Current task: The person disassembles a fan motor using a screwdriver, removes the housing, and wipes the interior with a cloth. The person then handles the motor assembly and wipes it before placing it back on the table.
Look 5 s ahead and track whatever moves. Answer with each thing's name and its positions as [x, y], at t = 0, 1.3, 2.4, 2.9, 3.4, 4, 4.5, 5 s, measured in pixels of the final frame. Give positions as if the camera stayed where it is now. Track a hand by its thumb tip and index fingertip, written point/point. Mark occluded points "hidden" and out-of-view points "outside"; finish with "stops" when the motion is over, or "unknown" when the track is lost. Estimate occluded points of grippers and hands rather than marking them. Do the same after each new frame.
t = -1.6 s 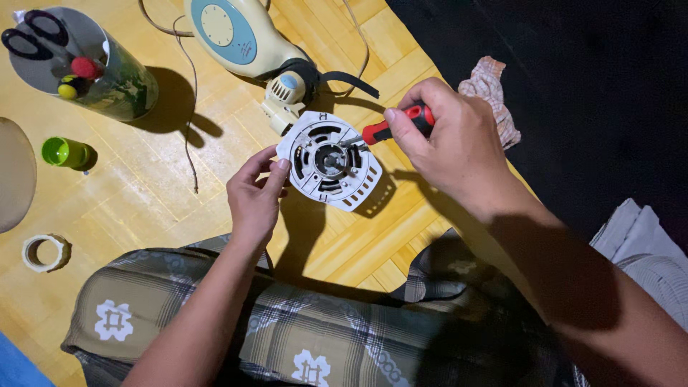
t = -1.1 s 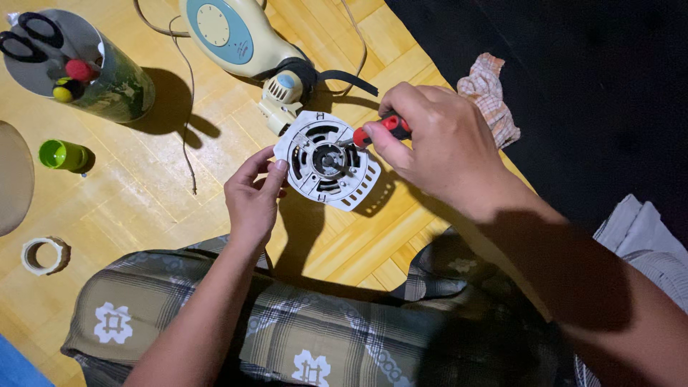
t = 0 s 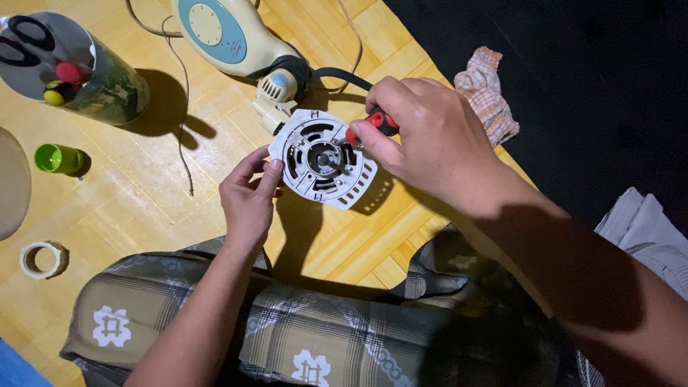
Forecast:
red and black screwdriver: [369, 128] hidden [339, 113] [337, 131] stops
right hand: [354, 134]/[380, 114] [324, 141]/[327, 118] [347, 156]/[329, 143] [328, 148]/[354, 120] [331, 163]/[338, 104] [340, 158]/[323, 133] [335, 137]/[349, 119] [332, 149]/[317, 115]

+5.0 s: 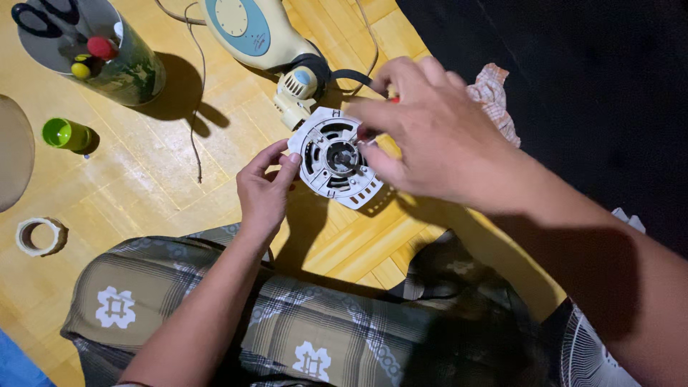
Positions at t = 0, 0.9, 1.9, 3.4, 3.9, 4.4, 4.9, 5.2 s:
red and black screwdriver: [368, 130] hidden [367, 137] hidden [381, 129] [380, 138] [398, 127] [435, 152]
left hand: [297, 157]/[292, 143] [297, 157]/[294, 143] [297, 157]/[293, 144] [365, 190]/[345, 137] [363, 186]/[344, 135] [364, 185]/[346, 136] [366, 186]/[343, 133] [302, 151]/[289, 127]
right hand: [364, 145]/[353, 110] [372, 152]/[376, 147] [363, 160]/[355, 114] [368, 164]/[373, 157] [372, 149]/[405, 118] [374, 146]/[364, 94] [414, 140]/[418, 106] [446, 154]/[452, 156]

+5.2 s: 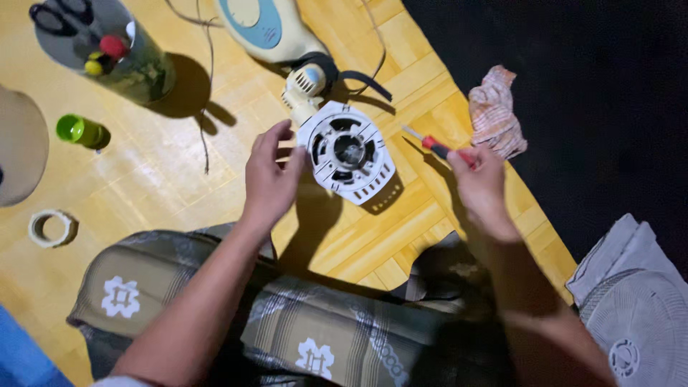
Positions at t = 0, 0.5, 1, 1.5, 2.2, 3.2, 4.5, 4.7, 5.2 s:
red and black screwdriver: [437, 148] [407, 168] hidden hidden hidden hidden hidden hidden hidden
white fan motor with cream and blue base: [346, 152] [348, 155] [346, 155] [348, 150] [373, 124] [383, 137] [363, 171] [370, 183] [374, 184]
left hand: [306, 144]/[293, 122] [312, 147]/[306, 142] [311, 148]/[300, 141] [294, 135]/[304, 132] [341, 130]/[318, 66] [393, 175]/[336, 85] [371, 214]/[343, 142] [372, 217]/[345, 145] [368, 221]/[340, 148]
right hand: [448, 151]/[455, 152] [407, 127]/[405, 135] [339, 100]/[347, 114] [406, 123]/[376, 139] [458, 79]/[427, 86] [397, 164]/[451, 132] [351, 198]/[378, 151] [339, 180]/[388, 138] [353, 176]/[397, 141]

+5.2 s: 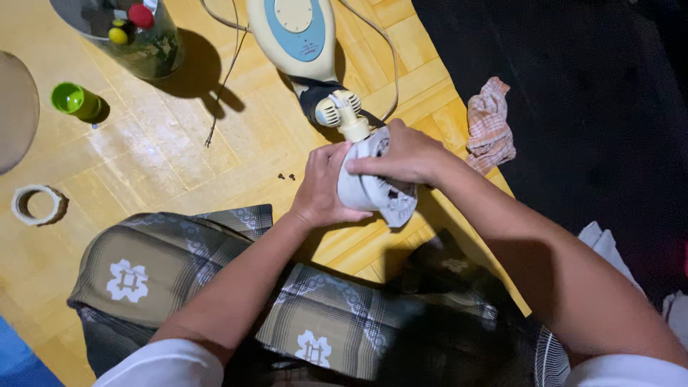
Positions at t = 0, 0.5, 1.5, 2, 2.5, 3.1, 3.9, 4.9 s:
red and black screwdriver: hidden hidden [423, 165] [423, 165] [419, 165] [378, 191] [359, 171] [322, 158]
white fan motor with cream and blue base: [375, 180] [366, 187] [361, 181] [358, 166] [315, 151] [326, 141] [321, 136] [317, 131]
left hand: [365, 215]/[346, 142] [362, 220]/[337, 139] [359, 215]/[327, 145] [353, 200]/[323, 119] [316, 182]/[245, 139] [336, 172]/[274, 130] [311, 166]/[289, 131] [300, 157]/[287, 152]
right hand: [356, 170]/[399, 140] [354, 127]/[363, 142] [413, 160]/[392, 189] [412, 162]/[384, 175] [412, 180]/[426, 170] [385, 199]/[379, 184] [369, 178]/[369, 167] [322, 160]/[339, 154]

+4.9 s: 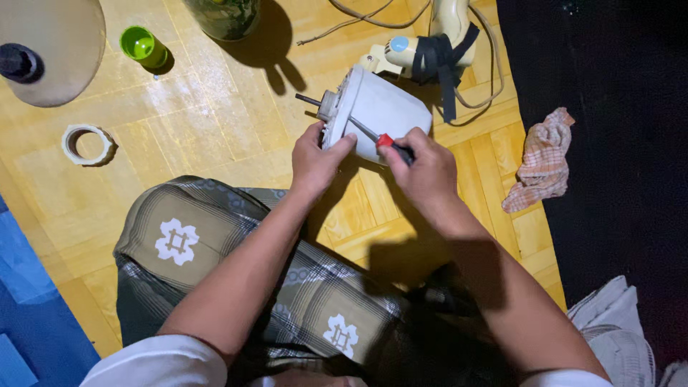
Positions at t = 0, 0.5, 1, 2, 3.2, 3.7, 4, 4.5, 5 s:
red and black screwdriver: [387, 144] [384, 133] [379, 126] [487, 169] [467, 136] [469, 130] [448, 125] [449, 129] [470, 179]
white fan motor with cream and blue base: [373, 116] [371, 112] [365, 107] [384, 125] [405, 136] [407, 136] [406, 135] [403, 135] [393, 129]
left hand: [352, 139]/[335, 131] [349, 141]/[338, 135] [348, 137]/[337, 132] [374, 160]/[350, 111] [393, 181]/[382, 126] [395, 182]/[384, 126] [395, 182]/[384, 126] [393, 183]/[383, 125] [383, 156]/[369, 104]
right hand: [381, 146]/[399, 143] [380, 135]/[398, 141] [378, 136]/[398, 132] [492, 186]/[503, 170] [488, 113]/[505, 115] [454, 139]/[499, 104] [455, 138]/[460, 92] [458, 138]/[460, 100] [482, 208]/[489, 192]

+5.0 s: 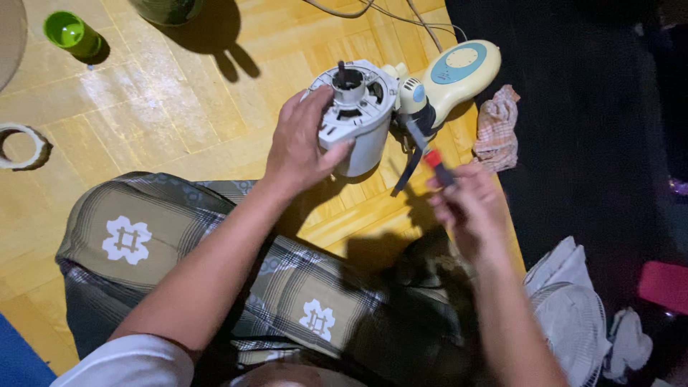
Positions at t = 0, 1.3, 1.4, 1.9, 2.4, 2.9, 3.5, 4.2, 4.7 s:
red and black screwdriver: [434, 161] [346, 123] [351, 118] [340, 96] [334, 112] [338, 135] [342, 113] [353, 133] [360, 139]
white fan motor with cream and blue base: [355, 115] [333, 104] [332, 109] [322, 92] [330, 93] [329, 116] [328, 111] stops
left hand: [347, 144]/[328, 90] [305, 112]/[292, 92] [305, 111]/[291, 91] [296, 101]/[277, 74] [285, 118]/[287, 81] [286, 124]/[295, 94] [296, 120]/[291, 87] [287, 88]/[278, 73] [281, 111]/[279, 75]
right hand: [447, 188]/[453, 172] [352, 129]/[355, 137] [356, 113]/[361, 122] [344, 95]/[356, 109] [334, 108]/[348, 121] [345, 132]/[350, 143] [333, 121]/[360, 114] [335, 154]/[373, 92] [333, 167]/[381, 102]

